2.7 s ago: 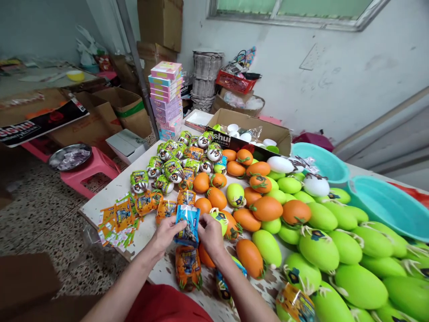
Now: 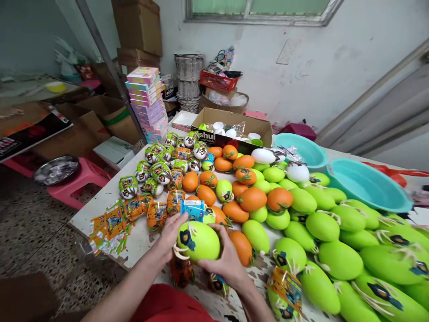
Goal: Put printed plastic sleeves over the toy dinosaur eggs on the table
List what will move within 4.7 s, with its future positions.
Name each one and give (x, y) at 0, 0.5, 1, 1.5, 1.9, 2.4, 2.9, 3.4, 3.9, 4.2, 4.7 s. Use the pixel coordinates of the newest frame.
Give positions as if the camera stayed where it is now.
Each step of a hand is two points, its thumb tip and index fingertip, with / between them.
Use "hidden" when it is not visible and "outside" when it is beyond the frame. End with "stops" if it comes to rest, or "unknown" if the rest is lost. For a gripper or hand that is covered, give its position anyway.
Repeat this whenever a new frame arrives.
blue printed sleeve: (193, 211) (175, 223) (176, 239) (177, 236) (171, 257) (169, 276) (167, 275) (177, 228) (185, 153) stops
green dinosaur egg: (198, 241) (202, 233) (186, 257) (178, 256) (167, 279) (163, 300) (165, 277) (176, 227) (185, 154) stops
left hand: (187, 210)/(188, 212) (175, 215)/(180, 214) (182, 228)/(182, 233) (165, 227)/(170, 218) (166, 272)/(176, 256) (159, 298)/(175, 274) (155, 301)/(171, 271) (163, 252)/(173, 242) (99, 222)/(99, 225) (110, 218)/(108, 225) unknown
right hand: (202, 260)/(209, 226) (211, 224)/(208, 215) (191, 268)/(193, 228) (185, 265)/(182, 232) (171, 289)/(183, 241) (176, 292)/(168, 275) (169, 299)/(170, 268) (178, 238)/(177, 228) (184, 153)/(188, 155) (189, 160)/(193, 162) (155, 231)/(160, 222)

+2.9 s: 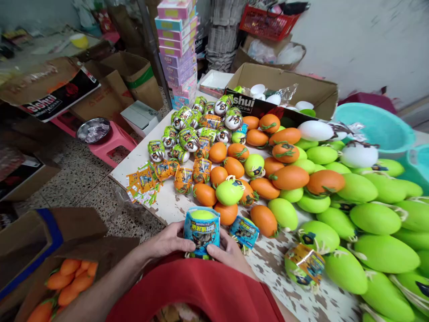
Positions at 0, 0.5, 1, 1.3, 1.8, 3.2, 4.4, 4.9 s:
blue printed sleeve: (202, 232) (210, 195) (216, 122) stops
green dinosaur egg: (202, 233) (210, 194) (216, 124) stops
orange printed sleeve: (145, 179) (145, 179) (145, 179) (142, 181) hidden (207, 197) (209, 203) (212, 204)
orange dinosaur egg: (263, 220) (263, 220) (263, 220) (263, 220) (263, 220) (263, 220) (255, 221) (252, 221)
left hand: (194, 249)/(205, 229) (198, 212)/(204, 206) (134, 180)/(134, 183) (142, 179)/(140, 184) unknown
right hand: (208, 251)/(203, 227) (214, 203)/(210, 194) (215, 122)/(219, 125) (222, 129)/(225, 132) (188, 194)/(191, 187) (255, 220)/(252, 219) (256, 231)/(264, 220) (257, 223)/(259, 217)

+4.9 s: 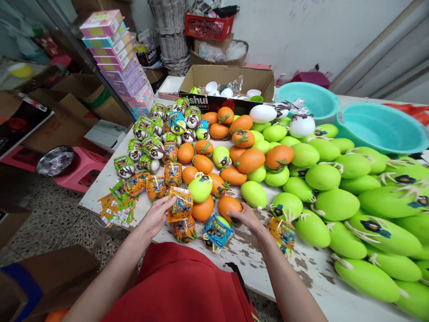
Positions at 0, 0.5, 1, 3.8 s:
orange printed sleeve: (180, 204) (195, 209) (194, 212) (237, 210)
orange dinosaur egg: (229, 208) (212, 221) (194, 222) (237, 211)
green printed sleeve: (120, 191) (120, 191) (120, 191) (104, 199)
left hand: (177, 198)/(181, 195) (195, 201)/(200, 203) (181, 200)/(183, 188) (106, 200)/(108, 205)
right hand: (229, 209)/(233, 203) (215, 233)/(210, 209) (193, 237)/(193, 210) unknown

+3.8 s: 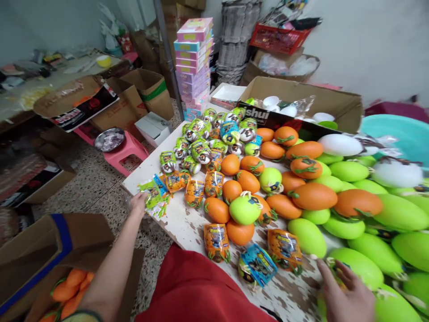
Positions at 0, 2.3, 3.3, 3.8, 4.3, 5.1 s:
green printed sleeve: (150, 191) (230, 190) (253, 235) (252, 237) (243, 251) (231, 269)
white dinosaur egg: (340, 145) hidden (248, 249) (246, 260) (234, 273) (228, 267)
left hand: (147, 190)/(146, 195) (214, 190)/(207, 187) (255, 218)/(251, 218) (238, 243)/(234, 232) (232, 259)/(234, 243) (219, 287)/(224, 255)

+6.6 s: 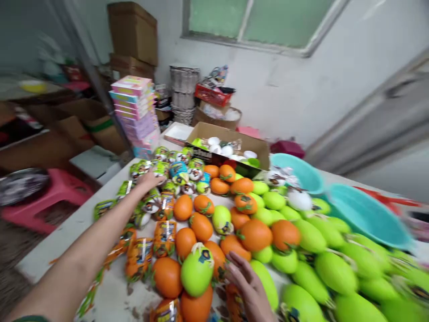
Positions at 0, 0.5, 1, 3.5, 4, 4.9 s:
blue printed sleeve: (73, 270) (73, 270) (62, 275) outside outside outside
left hand: (163, 178)/(153, 171) (50, 265)/(49, 275) (67, 269)/(63, 275) (194, 320)/(191, 300) outside outside

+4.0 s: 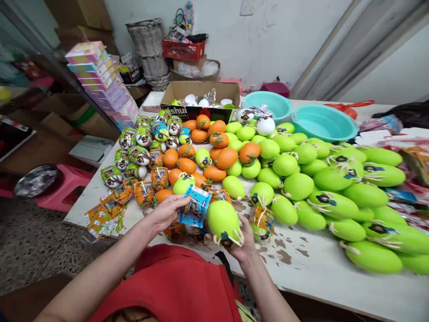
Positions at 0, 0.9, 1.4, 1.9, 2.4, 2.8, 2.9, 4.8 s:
blue printed sleeve: (194, 206) (148, 222) (142, 240) (149, 259) (194, 261) (217, 260) (223, 249) (339, 248)
green dinosaur egg: (223, 222) (149, 240) (128, 270) (135, 285) (192, 271) (219, 269) (226, 273) (334, 249)
left hand: (192, 199)/(197, 201) (134, 211)/(142, 205) (121, 259)/(143, 238) (125, 286)/(150, 255) (183, 297)/(194, 253) (216, 288)/(220, 253) (222, 269)/(225, 253) (270, 232)/(248, 213)
right hand: (239, 212)/(224, 212) (151, 248)/(150, 228) unknown

